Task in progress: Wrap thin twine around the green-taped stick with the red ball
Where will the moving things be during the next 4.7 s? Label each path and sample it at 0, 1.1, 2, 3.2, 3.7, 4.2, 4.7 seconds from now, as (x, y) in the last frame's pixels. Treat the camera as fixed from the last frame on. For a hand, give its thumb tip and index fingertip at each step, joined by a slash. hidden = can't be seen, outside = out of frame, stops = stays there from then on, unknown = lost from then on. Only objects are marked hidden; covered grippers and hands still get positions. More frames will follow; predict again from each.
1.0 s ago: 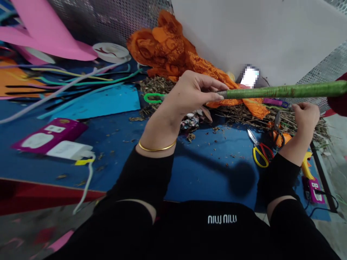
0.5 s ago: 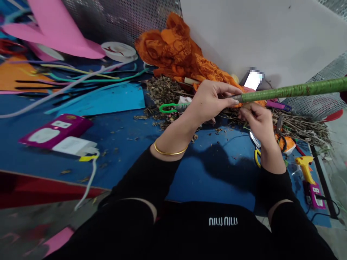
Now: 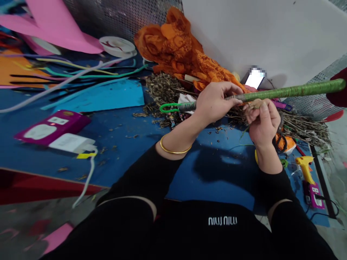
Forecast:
green-wrapped stick with red ball: (249, 97) (247, 108) (245, 111) (233, 96) (248, 95) (247, 97) (249, 100)
thin green twine: (252, 108) (259, 106) (256, 113) hidden (241, 108) (248, 110) (251, 111)
left hand: (241, 101)/(243, 96) (240, 109)/(242, 105) (243, 112)/(251, 111) (225, 96)/(231, 92) (236, 99)/(242, 92) (240, 99)/(241, 94) (240, 103)/(243, 100)
right hand: (262, 104)/(251, 116) (264, 99)/(253, 101) (258, 95)/(252, 99) unknown

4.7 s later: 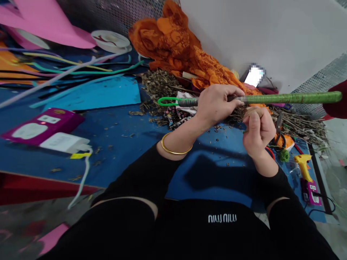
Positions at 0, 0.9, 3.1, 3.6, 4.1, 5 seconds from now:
green-wrapped stick with red ball: (249, 99) (244, 112) (249, 94) (250, 100) (245, 103) (242, 113)
thin green twine: (252, 110) hidden (251, 107) (258, 115) (260, 102) (263, 107)
left hand: (240, 101)/(243, 98) (242, 113)/(250, 107) (240, 96)/(241, 92) (240, 101)/(242, 97) (239, 103)/(242, 101) (245, 115)/(252, 112)

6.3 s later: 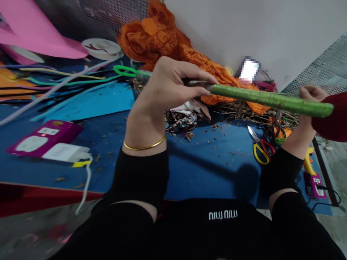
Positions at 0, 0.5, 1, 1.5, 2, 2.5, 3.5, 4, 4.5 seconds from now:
green-wrapped stick with red ball: (222, 90) (239, 88) (240, 88) (243, 94) (241, 100) (238, 103) (210, 88) (217, 72) (237, 85)
thin green twine: hidden (236, 113) (247, 102) (247, 108) (255, 88) (252, 88) (265, 86) (251, 95) (247, 97)
left hand: (215, 91)/(217, 83) (229, 95)/(235, 85) (232, 93)/(234, 86) (234, 96)/(237, 93) (234, 100)/(236, 98) (235, 104)/(240, 98) (207, 87)/(210, 84) (219, 77)/(210, 70) (230, 91)/(235, 84)

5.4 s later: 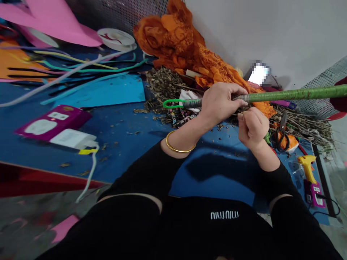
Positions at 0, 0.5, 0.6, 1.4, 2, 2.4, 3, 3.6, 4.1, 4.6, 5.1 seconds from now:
green-wrapped stick with red ball: (253, 97) (249, 103) (250, 104) (247, 108) (230, 87) (220, 78) (229, 90) (246, 90) (246, 91) (245, 95) (246, 105)
thin green twine: (246, 110) (265, 94) (265, 93) (258, 94) (285, 94) (283, 93) (300, 105) (243, 104) (250, 109) (253, 106) (266, 93)
left hand: (242, 102)/(246, 96) (242, 105)/(245, 101) (242, 107)/(246, 103) (241, 109)/(250, 105) (225, 90)/(229, 83) (214, 81)/(216, 70) (224, 94)/(226, 89) (239, 95)/(245, 88) (239, 96)/(240, 91) (239, 98)/(241, 94) (240, 107)/(245, 103)
right hand: (240, 115)/(240, 126) (268, 97)/(255, 99) (270, 97)/(255, 97) (259, 93)/(249, 99) (324, 102)/(322, 104) (325, 103)/(325, 113) (301, 100)/(297, 103) (238, 102)/(239, 114) (256, 104)/(247, 115) (259, 107)/(247, 117) (269, 92)/(258, 96)

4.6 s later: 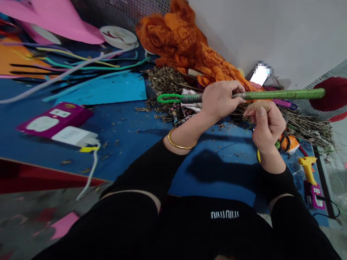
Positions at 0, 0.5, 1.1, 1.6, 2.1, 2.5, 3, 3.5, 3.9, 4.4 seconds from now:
green-wrapped stick with red ball: (247, 95) (248, 105) (246, 105) (224, 86) (239, 91) (251, 93) (252, 96) (253, 100) (248, 100) (247, 110)
thin green twine: (256, 106) (269, 93) (264, 94) (270, 89) (285, 106) (250, 105) (257, 104) (258, 111) (264, 96) (265, 101)
left hand: (241, 98)/(243, 94) (242, 107)/(247, 103) (242, 105)/(249, 102) (223, 88)/(225, 82) (236, 95)/(236, 88) (245, 98)/(249, 90) (244, 100)/(249, 95) (244, 103)/(248, 98) (242, 102)/(245, 99) (243, 110)/(251, 105)
right hand: (262, 108)/(249, 118) (272, 93)/(260, 96) (270, 90)/(262, 100) (329, 96)/(327, 103) (292, 99)/(294, 106) (242, 103)/(243, 106) (268, 107)/(252, 114) (270, 99)/(256, 110) (266, 100)/(254, 107) (268, 87)/(259, 92)

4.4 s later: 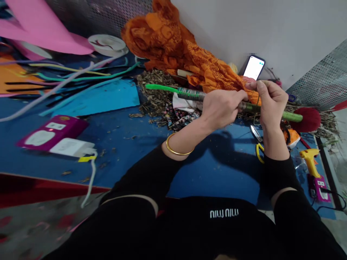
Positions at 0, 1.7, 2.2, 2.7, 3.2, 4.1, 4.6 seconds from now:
green-wrapped stick with red ball: (240, 105) (212, 118) (230, 131) (232, 134) (248, 96) (241, 103) (243, 112)
thin green twine: (257, 94) (247, 144) (211, 174) (225, 154) (258, 119) (264, 108) (265, 103)
left hand: (236, 106)/(245, 100) (180, 123)/(189, 112) (212, 142)/(216, 125) (217, 146)/(222, 129) (228, 107)/(232, 97) (233, 107)/(238, 99) (238, 115)/(239, 109)
right hand: (258, 79)/(250, 86) (280, 110)/(276, 102) (218, 165)/(216, 165) (224, 156)/(221, 159) (277, 103)/(254, 116) (265, 109)/(247, 116) (272, 95)/(260, 101)

